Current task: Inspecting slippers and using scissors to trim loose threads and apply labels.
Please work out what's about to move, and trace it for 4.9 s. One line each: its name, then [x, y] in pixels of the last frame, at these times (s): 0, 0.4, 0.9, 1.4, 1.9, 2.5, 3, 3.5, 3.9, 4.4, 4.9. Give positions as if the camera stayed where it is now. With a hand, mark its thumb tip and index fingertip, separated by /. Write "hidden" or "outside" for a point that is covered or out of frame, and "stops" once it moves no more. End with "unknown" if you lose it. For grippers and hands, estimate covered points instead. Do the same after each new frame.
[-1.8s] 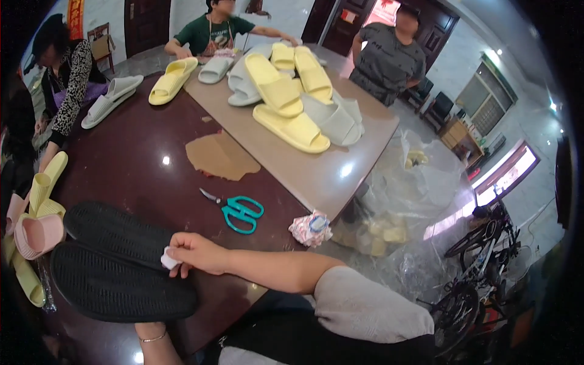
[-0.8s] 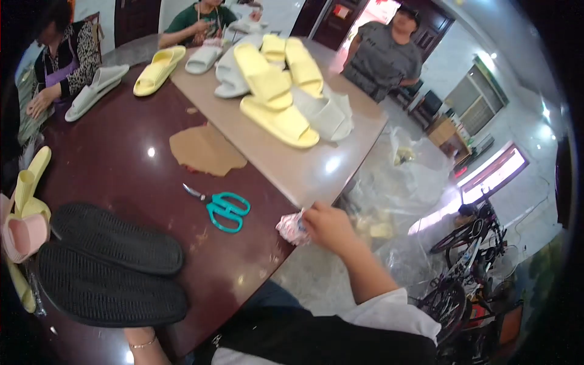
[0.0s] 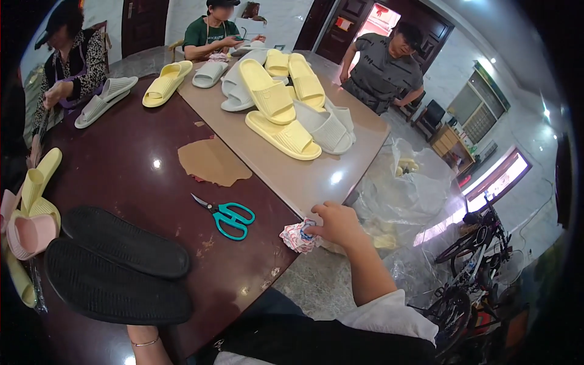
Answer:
pair of black slippers: [117, 267] [116, 265] [112, 268] [84, 295] [132, 258] [132, 269] [134, 288] [122, 325] [103, 326] [93, 317] [92, 323]
left hand: [154, 285]/[140, 261] [122, 282]/[123, 258] [112, 283]/[117, 258] [82, 308]/[80, 279] [123, 286]/[110, 268] [128, 280]/[116, 266] [131, 290]/[122, 287] [113, 329]/[104, 327] [93, 332]/[85, 329] [81, 330]/[75, 326] [177, 288]/[173, 282]
right hand: [307, 228]/[318, 218] [304, 233]/[315, 219] [299, 231]/[311, 215] [192, 273]/[190, 264] [176, 229]/[168, 227] [173, 246]/[167, 233] [177, 266]/[171, 258] [180, 274]/[178, 270] [181, 270]/[181, 266] [183, 258]/[183, 255] [186, 257]/[186, 254]

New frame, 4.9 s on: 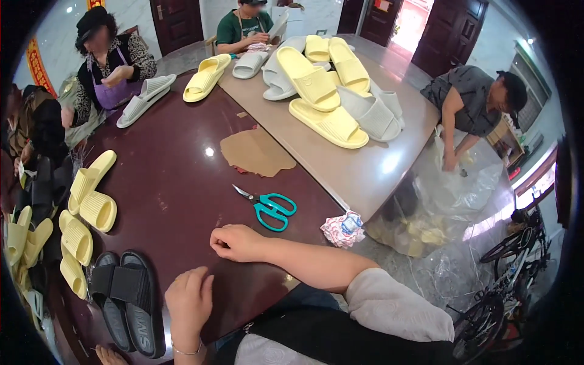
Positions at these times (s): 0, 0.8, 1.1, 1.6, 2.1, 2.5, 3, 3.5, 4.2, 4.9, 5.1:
yellow slipper: [329, 124] [329, 124] [312, 123] [266, 135] [298, 32] [168, 178] [176, 264] [195, 268] [195, 262] stops
yellow slipper: hidden hidden hidden hidden [299, 77] [227, 114] [222, 215] stops
teal-handled scissors: [267, 207] [267, 207] [267, 207] [267, 207] [267, 207] [267, 207] [256, 214] [290, 199] [275, 233] [267, 247] [276, 232]
thin clear plastic thread: hidden hidden hidden hidden hidden hidden [157, 232] [187, 240] [184, 240] [185, 245] [193, 253]
left hand: [204, 277]/[200, 272] [225, 278]/[224, 275] [224, 283]/[223, 279] [223, 279]/[222, 277] [222, 282]/[221, 279] [213, 289]/[209, 286] [200, 272]/[192, 265] [213, 280]/[205, 277] [224, 277]/[222, 276] [214, 273]/[217, 272] [210, 274]/[215, 274]
right hand: [217, 248]/[218, 245] [338, 126]/[344, 122] [329, 131]/[330, 132] [282, 147]/[280, 143] [329, 61]/[324, 58] [212, 204]/[208, 188] [251, 228]/[246, 214] [289, 218]/[289, 202] [269, 249]/[267, 223] [266, 262]/[261, 241] [273, 248]/[276, 228]

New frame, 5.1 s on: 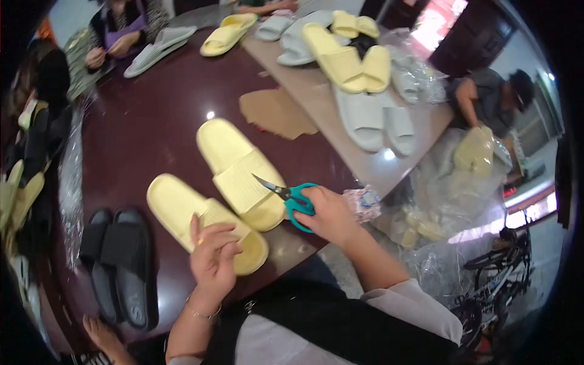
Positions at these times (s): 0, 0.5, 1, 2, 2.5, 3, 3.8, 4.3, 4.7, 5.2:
yellow slipper: [207, 224] [207, 224] [207, 224] [207, 224] [207, 224] [212, 230] [201, 252] [208, 249] [209, 249] [211, 254]
yellow slipper: [241, 173] [241, 173] [241, 173] [241, 173] [241, 173] [249, 178] [201, 195] [209, 189] [211, 192] [212, 201]
teal-handled scissors: [294, 200] [298, 173] [305, 171] stops
thin clear plastic thread: [209, 215] [238, 242] [271, 270] [273, 267] hidden hidden hidden hidden hidden hidden
left hand: [228, 241]/[234, 241] [197, 264]/[205, 262] [222, 261]/[224, 253] [242, 260]/[249, 251] [208, 252]/[209, 236] [188, 232]/[189, 208] [209, 222]/[206, 195] [227, 218]/[216, 186] [223, 217]/[211, 182] [223, 220]/[220, 195]
right hand: [296, 216]/[302, 193] [299, 199]/[304, 189] [259, 267]/[254, 260] [271, 238]/[267, 233] [311, 263]/[307, 259] [291, 217]/[291, 198] [242, 185]/[225, 162] [258, 143]/[254, 138] [257, 150]/[256, 147] [255, 150]/[251, 155]

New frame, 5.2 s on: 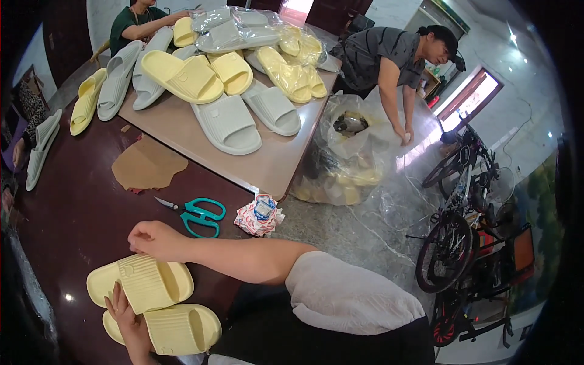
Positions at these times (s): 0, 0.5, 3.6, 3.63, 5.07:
yellow slipper: [164, 328] [99, 343] [100, 350] [101, 350] [95, 355]
yellow slipper: [140, 283] [78, 268] [92, 296] [93, 295] [93, 303]
left hand: [148, 308]/[134, 287] [108, 307]/[112, 282] [102, 350]/[98, 325] [102, 350]/[98, 326] [100, 354]/[94, 332]
right hand: [131, 241]/[133, 243] [139, 240]/[137, 231] [121, 263]/[119, 268] [118, 273]/[116, 276] [145, 362]/[136, 362]

